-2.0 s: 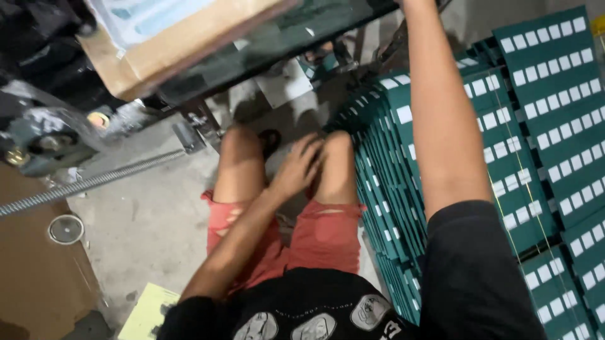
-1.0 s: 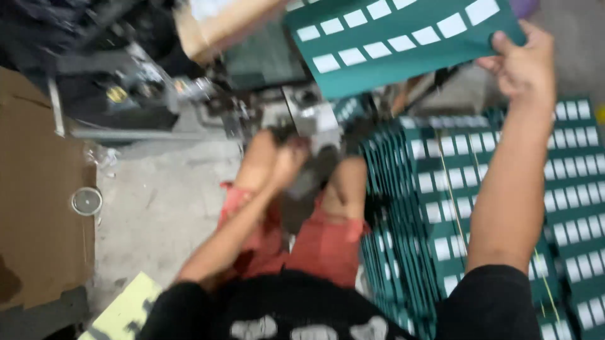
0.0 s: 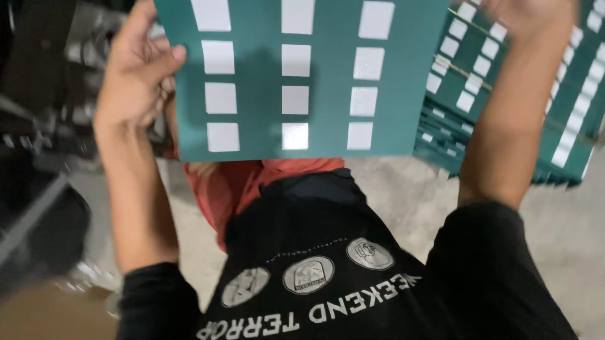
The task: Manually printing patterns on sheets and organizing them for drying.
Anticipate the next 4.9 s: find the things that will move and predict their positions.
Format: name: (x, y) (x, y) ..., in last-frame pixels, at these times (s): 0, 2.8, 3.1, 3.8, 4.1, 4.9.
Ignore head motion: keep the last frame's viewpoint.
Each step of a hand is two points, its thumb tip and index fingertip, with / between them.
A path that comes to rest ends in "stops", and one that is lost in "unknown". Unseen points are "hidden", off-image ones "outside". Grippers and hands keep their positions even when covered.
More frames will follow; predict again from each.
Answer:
green sheet with white squares: (297, 42) hidden outside hidden hidden hidden
left hand: (190, 56)/(179, 7) (199, 79)/(195, 77) (198, 79)/(195, 77) (212, 50)/(182, 23) (181, 55)/(133, 27) (157, 74)/(94, 44)

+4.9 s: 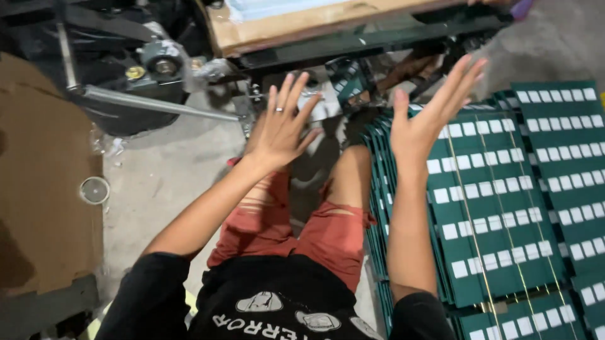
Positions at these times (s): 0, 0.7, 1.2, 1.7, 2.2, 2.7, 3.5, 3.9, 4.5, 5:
green sheet with white squares: hidden (284, 12) (328, 75) (373, 138) (418, 203) (409, 224) (405, 186) (487, 227) (473, 181) (461, 186)
left hand: (319, 135)/(317, 96) (334, 161)/(336, 135) (328, 160)/(327, 140) (327, 149)/(326, 135) (358, 93)/(381, 121) (366, 163)/(361, 166) (367, 157)/(382, 149) (342, 125)/(346, 124) (324, 124)/(328, 125) (323, 128)/(325, 128)

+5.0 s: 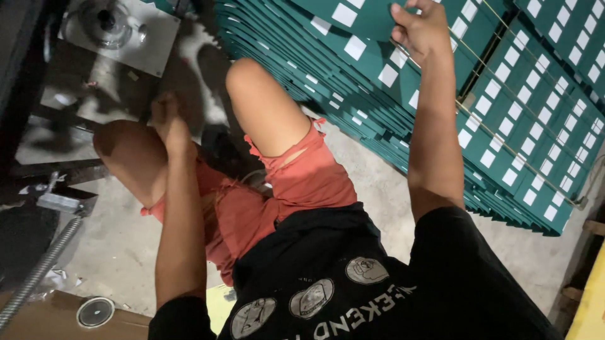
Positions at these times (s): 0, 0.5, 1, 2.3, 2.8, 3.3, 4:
green sheet with white squares: (350, 13) outside outside outside outside outside hidden
green sheet with white squares: hidden hidden hidden outside hidden hidden (307, 66)
left hand: (172, 97)/(174, 94) (168, 95)/(171, 96) (169, 97)/(171, 97) (171, 113)/(167, 94) (178, 125)/(180, 112) (137, 88)/(152, 78) (218, 66)/(235, 45)
right hand: (396, 5)/(408, 5) outside (378, 4)/(388, 4) outside unknown

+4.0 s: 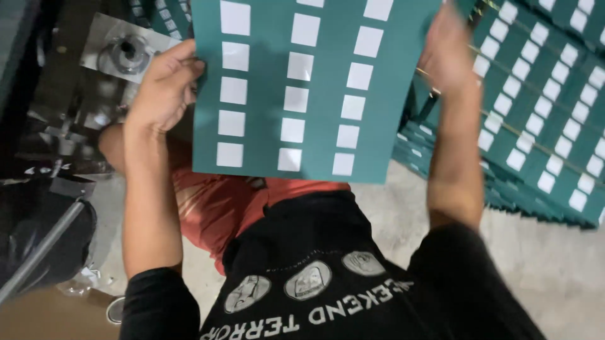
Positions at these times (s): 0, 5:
left hand: (203, 67)/(218, 47) (192, 135)/(201, 132)
right hand: (426, 29)/(417, 15) outside

